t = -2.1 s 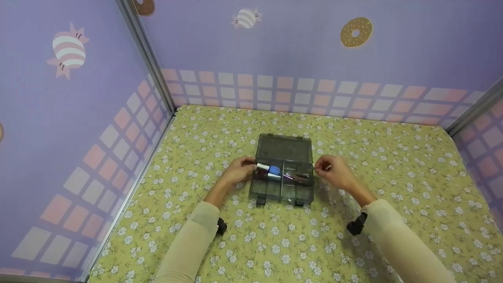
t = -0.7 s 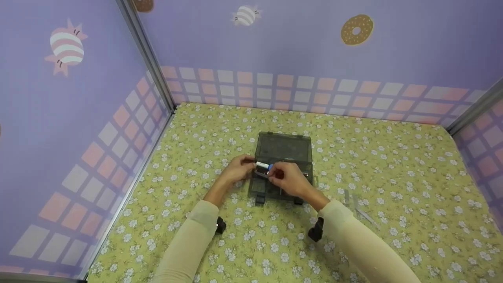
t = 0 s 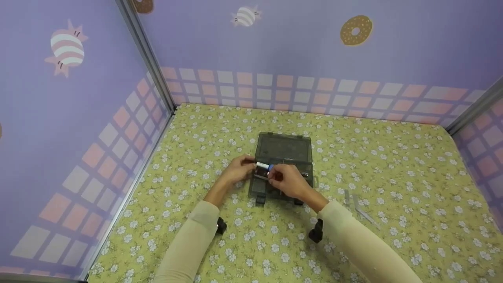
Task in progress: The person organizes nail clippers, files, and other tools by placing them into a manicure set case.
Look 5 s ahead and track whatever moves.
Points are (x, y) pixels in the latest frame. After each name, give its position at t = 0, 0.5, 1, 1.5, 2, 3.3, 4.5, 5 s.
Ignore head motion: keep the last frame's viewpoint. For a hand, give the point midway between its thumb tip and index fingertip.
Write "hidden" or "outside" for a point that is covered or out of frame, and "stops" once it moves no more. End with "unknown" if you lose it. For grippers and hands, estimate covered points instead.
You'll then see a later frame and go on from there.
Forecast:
slim silver manicure tool: (263, 178) (266, 188) stops
flat pointed metal manicure tool: (347, 198) (347, 198) (347, 198) (347, 198) (347, 198) hidden (340, 195) (333, 191)
right hand: (266, 176) (271, 175) (301, 171) (329, 174) (339, 184) (341, 192) stops

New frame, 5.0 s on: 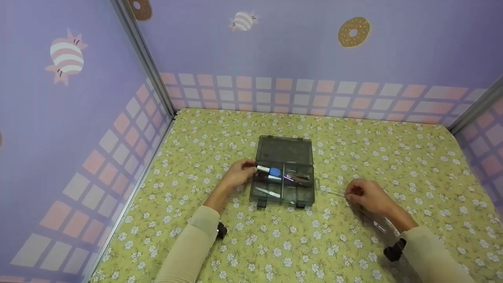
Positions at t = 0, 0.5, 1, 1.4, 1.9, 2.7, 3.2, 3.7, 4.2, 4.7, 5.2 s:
flat pointed metal manicure tool: (335, 193) (331, 181) (308, 180) (298, 180) (292, 185) (296, 196) stops
right hand: (343, 192) (333, 181) (313, 180) (303, 180) (297, 185) (305, 181) (335, 182) (350, 192) (355, 200) stops

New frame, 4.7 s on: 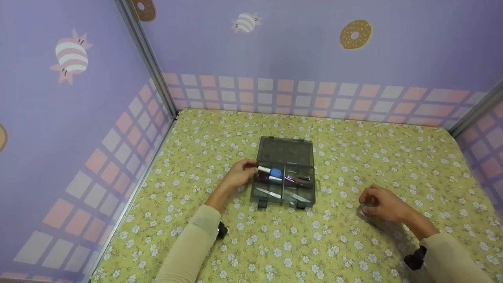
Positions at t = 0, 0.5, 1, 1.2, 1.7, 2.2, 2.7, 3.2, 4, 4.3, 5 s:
thin steel manicure tool: (362, 211) (358, 206) (348, 198) (339, 190) (307, 183) (297, 185) (294, 198) stops
silver nail file: (375, 224) (375, 224) (375, 224) (375, 224) (375, 224) (375, 224) (375, 224) (375, 224) (375, 224) (368, 219) (364, 216)
right hand: (358, 202) (356, 204) (348, 197) (341, 192) (312, 184) (301, 187) (303, 183) (326, 185) (353, 207) (357, 212) (356, 211)

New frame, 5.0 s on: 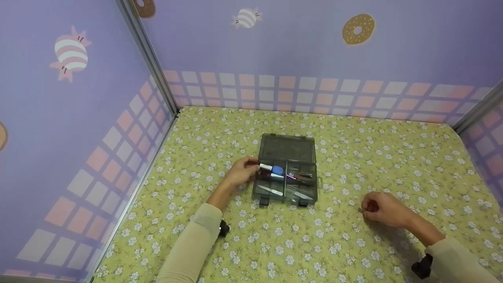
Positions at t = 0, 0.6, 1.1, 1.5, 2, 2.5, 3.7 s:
silver nail file: (366, 213) (345, 200) (342, 202) (343, 205) (341, 203) (329, 189) (294, 185)
right hand: (359, 208) (338, 196) (338, 200) (340, 202) (339, 202) (329, 190) (296, 181)

